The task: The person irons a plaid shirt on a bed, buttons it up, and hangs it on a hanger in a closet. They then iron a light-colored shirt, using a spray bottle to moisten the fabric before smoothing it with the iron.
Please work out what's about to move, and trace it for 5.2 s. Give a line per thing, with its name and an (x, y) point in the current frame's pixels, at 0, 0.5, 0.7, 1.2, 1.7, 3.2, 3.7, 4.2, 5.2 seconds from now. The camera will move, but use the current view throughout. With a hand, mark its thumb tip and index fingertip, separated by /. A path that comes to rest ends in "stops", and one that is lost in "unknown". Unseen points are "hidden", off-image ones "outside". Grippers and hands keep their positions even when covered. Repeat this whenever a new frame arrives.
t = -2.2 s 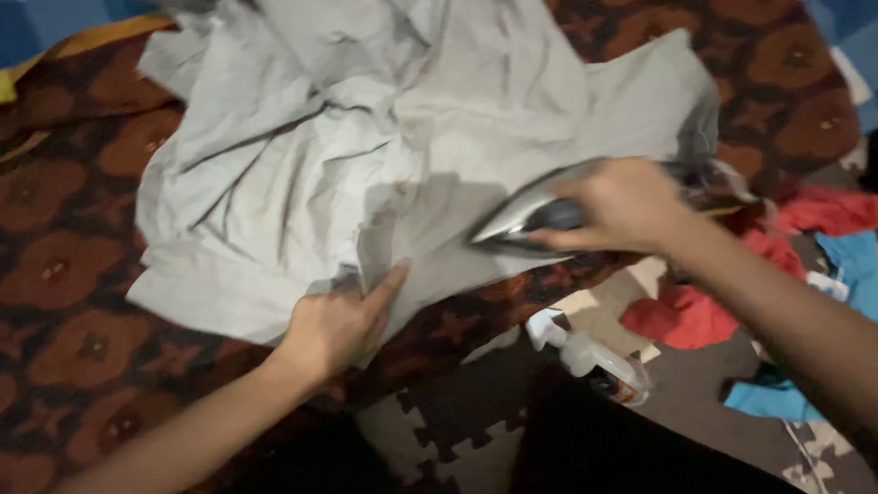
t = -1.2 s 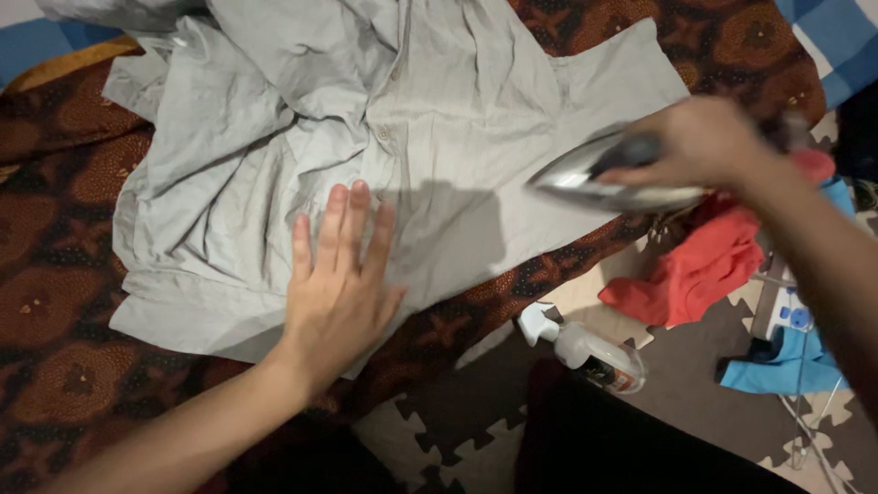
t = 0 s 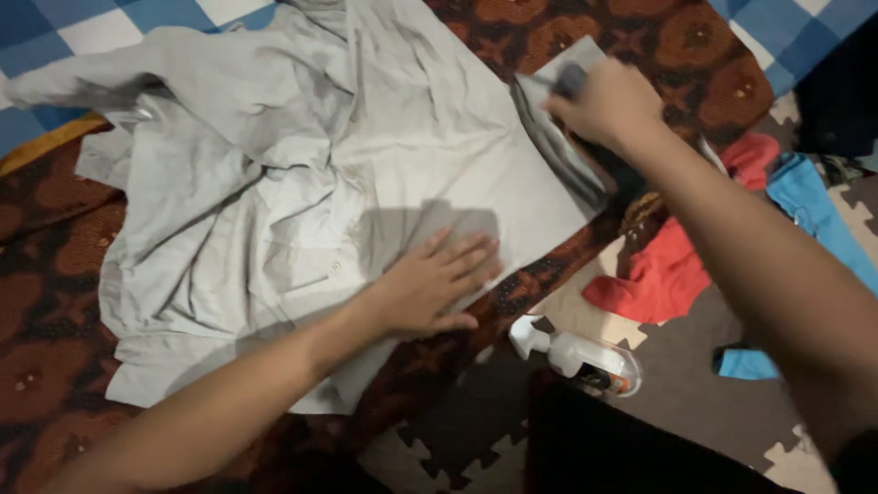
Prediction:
light gray shirt: (350, 199) (356, 194) (360, 195) (350, 203) (353, 203) (366, 189) (376, 188) (355, 200) (366, 190)
black and silver iron: (576, 134) (606, 116) (629, 114) (576, 173) (608, 119) (659, 129) (563, 234) (506, 251) (670, 120)
left hand: (478, 320)/(499, 260) (479, 327)/(504, 263) (481, 324)/(506, 264) (472, 326)/(499, 270) (471, 322)/(495, 267) (453, 317)/(462, 238) (433, 340)/(391, 218) (422, 307)/(355, 201) (451, 331)/(466, 250)
right hand: (546, 111)/(589, 98) (581, 90)/(620, 73) (613, 82)/(656, 69) (558, 145)/(603, 137) (585, 91)/(631, 70) (640, 118)/(671, 89) (565, 255)/(559, 220) (493, 271)/(505, 247) (648, 95)/(696, 85)

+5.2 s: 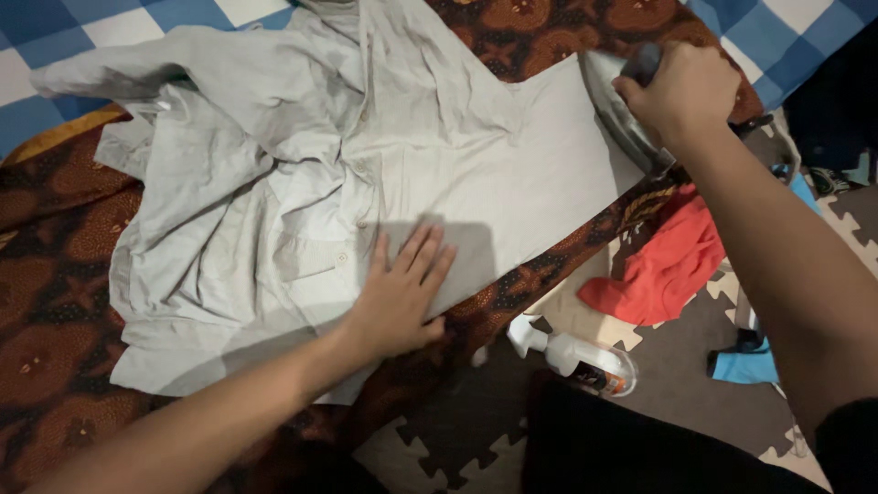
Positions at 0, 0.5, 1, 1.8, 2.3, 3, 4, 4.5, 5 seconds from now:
light gray shirt: (350, 192) (318, 213) (260, 167) (313, 285) (330, 240) (317, 200) (300, 230) (288, 271) (289, 267)
black and silver iron: (638, 107) (676, 76) (676, 76) (676, 76) (676, 76) (676, 76) (642, 65) (429, 188) (346, 149)
left hand: (440, 324)/(449, 243) (355, 320)/(368, 294) (68, 267)/(102, 240) (247, 117)/(261, 104) (304, 72)/(321, 27) (468, 269)/(487, 144) (542, 267)/(523, 225) (343, 214)/(273, 162) (346, 245)/(255, 158)
right hand: (616, 86)/(661, 73) (566, 175)/(562, 99) (397, 210)/(373, 176) (547, 253)/(527, 237) (593, 147)/(607, 146) (531, 279)/(511, 186) (626, 33)/(668, 9) (414, 174)/(427, 132) (318, 125)/(334, 101)

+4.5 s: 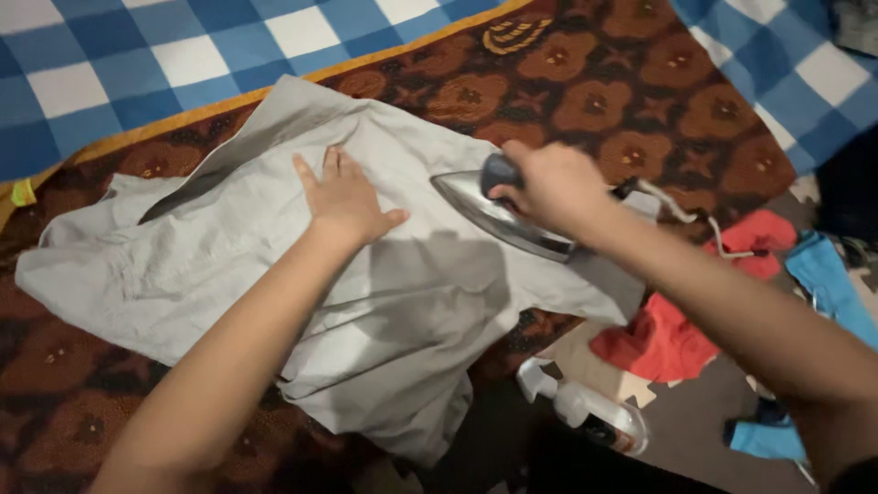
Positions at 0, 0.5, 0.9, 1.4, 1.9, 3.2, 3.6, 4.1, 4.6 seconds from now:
light gray shirt: (343, 261) (347, 258) (340, 251) (343, 255) (351, 227) (373, 249) (382, 250) (398, 234) (394, 232)
black and silver iron: (510, 206) (433, 156) (467, 171) (434, 148) (607, 193) (595, 288) (579, 195) (620, 205) (630, 199)
left hand: (410, 217)/(356, 157) (409, 246)/(342, 151) (406, 259)/(337, 154) (407, 261)/(340, 156) (488, 270)/(455, 177) (528, 334)/(529, 330) (661, 397)/(642, 386) (650, 314)/(646, 316) (581, 276)/(590, 271)
right hand: (493, 191)/(513, 154) (407, 130)/(428, 111) (453, 148)/(477, 128) (418, 120)/(438, 100) (592, 176)/(636, 153) (593, 284)/(627, 271) (562, 184)/(597, 160) (607, 193)/(638, 160) (610, 190)/(644, 167)

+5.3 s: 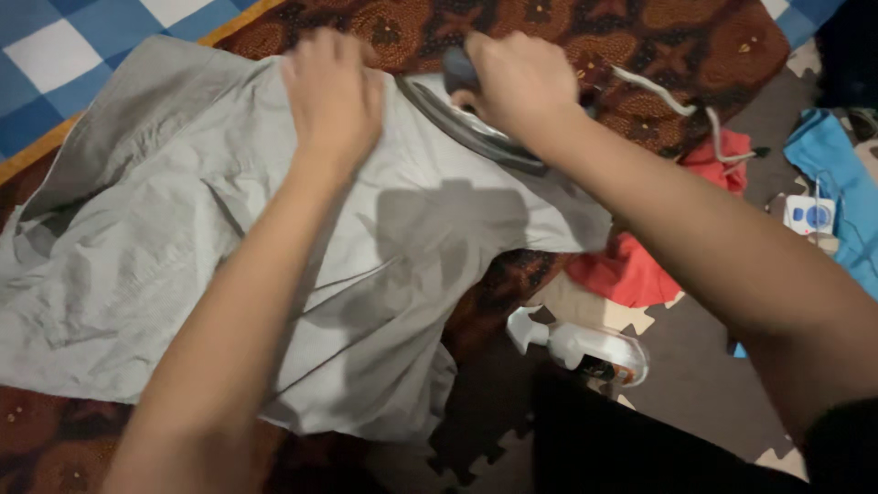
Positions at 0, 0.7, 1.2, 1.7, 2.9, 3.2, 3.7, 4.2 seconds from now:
light gray shirt: (295, 240) (297, 230) (306, 227) (297, 231) (328, 263) stops
black and silver iron: (473, 117) (600, 179) (607, 197) (593, 198) (622, 268) (662, 285) (635, 258) (726, 213)
left hand: (379, 88)/(377, 73) (447, 288)/(443, 279) (466, 250)/(448, 245) (469, 245)/(457, 241) (541, 227)/(526, 224) (560, 241)/(545, 236) (582, 258)/(568, 251) (587, 272)/(579, 265)
right hand: (459, 103)/(489, 67) (609, 196)/(608, 157) (632, 215)/(624, 191) (612, 220)/(609, 201) (619, 289)/(625, 263) (665, 261)/(665, 272) (692, 254)/(669, 273) (742, 236)/(715, 239)

